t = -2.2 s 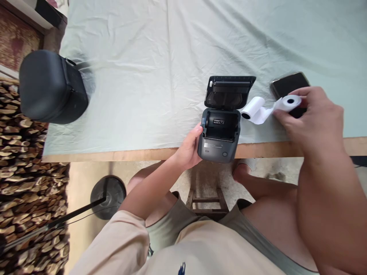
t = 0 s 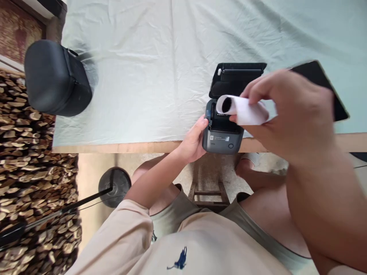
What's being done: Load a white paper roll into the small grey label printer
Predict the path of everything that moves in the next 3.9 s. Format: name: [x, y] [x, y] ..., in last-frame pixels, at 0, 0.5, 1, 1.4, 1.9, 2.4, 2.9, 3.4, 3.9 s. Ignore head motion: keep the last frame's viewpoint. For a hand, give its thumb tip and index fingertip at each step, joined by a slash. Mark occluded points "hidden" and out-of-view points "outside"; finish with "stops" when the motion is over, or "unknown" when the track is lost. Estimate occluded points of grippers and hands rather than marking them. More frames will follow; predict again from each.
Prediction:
white paper roll with wide core: [242, 109] [228, 115] [225, 114] [221, 113] [238, 105] [232, 112] [228, 112] [218, 120] [229, 125]
left hand: [207, 118]/[221, 114] [207, 119]/[219, 114] [208, 119]/[219, 115] [206, 119]/[219, 113] [207, 119]/[219, 114] [208, 120]/[219, 116] [208, 119]/[221, 116] [212, 124]/[219, 120] [226, 145]/[213, 107]
right hand: [249, 112]/[253, 102] [242, 119]/[240, 114] [241, 117]/[242, 116] [242, 118]/[239, 114] [242, 112]/[237, 98] [233, 117]/[237, 102] [230, 119]/[233, 109] [222, 138]/[222, 132] [248, 102]/[271, 57]

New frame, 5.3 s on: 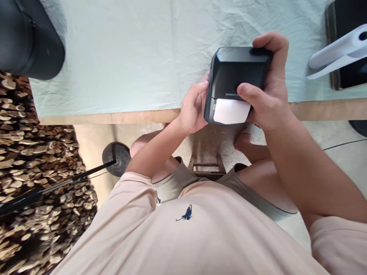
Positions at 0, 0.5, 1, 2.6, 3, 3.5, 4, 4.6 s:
small grey label printer: [236, 86] [235, 84] [245, 84] [235, 81] [236, 81] [237, 82] [238, 81] [238, 85]
white paper roll with wide core: [231, 111] [223, 110] [248, 85] [275, 50] [283, 55] stops
white paper roll with narrow core: [341, 48] [341, 48] [341, 48] [341, 48] [329, 45] [310, 40] [290, 35] [248, 72]
left hand: [210, 78]/[228, 59] [209, 79]/[224, 75] [226, 87]/[236, 62] [210, 82]/[228, 70] [216, 82]/[229, 66] [216, 81]/[229, 65] [219, 81]/[231, 63] [225, 83]/[232, 61]

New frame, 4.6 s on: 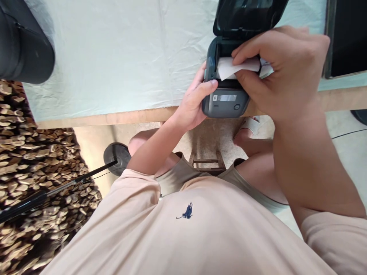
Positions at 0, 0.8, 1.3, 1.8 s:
white paper roll with narrow core: [238, 66] [233, 83] [234, 86] [220, 105]
left hand: [215, 79]/[222, 55] [224, 98]/[219, 58] [224, 104]/[218, 58] [211, 83]/[223, 68]
right hand: [244, 73]/[236, 66] [270, 75]/[301, 26] [278, 46]/outside [251, 85]/[256, 55]

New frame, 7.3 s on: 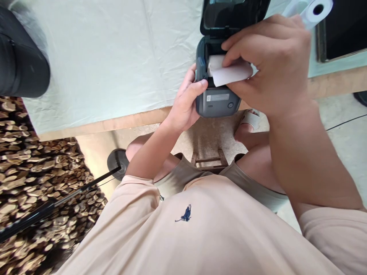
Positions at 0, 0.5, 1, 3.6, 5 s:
small grey label printer: [221, 79] [216, 78] [223, 78] [212, 79] [213, 76]
white paper roll with wide core: [229, 70] [214, 77] [223, 83] [191, 110] [203, 102]
left hand: [205, 78]/[212, 60] [208, 82]/[211, 68] [215, 96]/[211, 61] [187, 74]/[199, 63] [186, 73]/[206, 71]
right hand: [228, 70]/[226, 61] [225, 102]/[222, 85] [293, 15]/outside unknown

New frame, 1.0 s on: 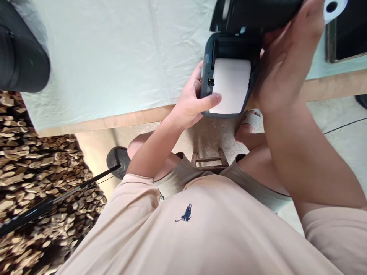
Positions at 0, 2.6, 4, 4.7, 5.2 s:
small grey label printer: [231, 76] [219, 76] [220, 73] [219, 75] [224, 71]
white paper roll with wide core: [232, 80] [207, 106] [215, 100] [216, 101] [223, 78]
left hand: [221, 95]/[218, 59] [194, 71]/[206, 60] [192, 70]/[213, 68] [187, 62]/[218, 53] [194, 62]/[222, 57]

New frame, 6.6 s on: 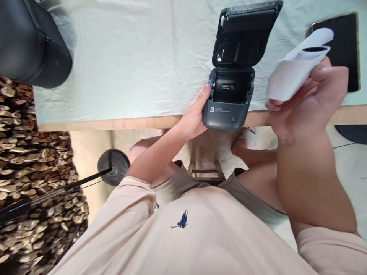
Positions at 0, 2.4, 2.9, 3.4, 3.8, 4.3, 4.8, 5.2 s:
white paper roll with wide core: [294, 73] [265, 83] stops
white paper roll with narrow core: hidden [330, 36] [318, 40] [301, 45] [242, 86] [232, 98] [236, 106] [231, 116]
left hand: [209, 85]/[230, 82] [210, 85]/[227, 87] [210, 86]/[227, 86] [211, 85]/[226, 85] [221, 94]/[225, 83] [220, 94]/[224, 85] [229, 114]/[223, 83] [223, 107]/[219, 79]
right hand: [307, 76]/[290, 63] [346, 41]/[323, 23] unknown

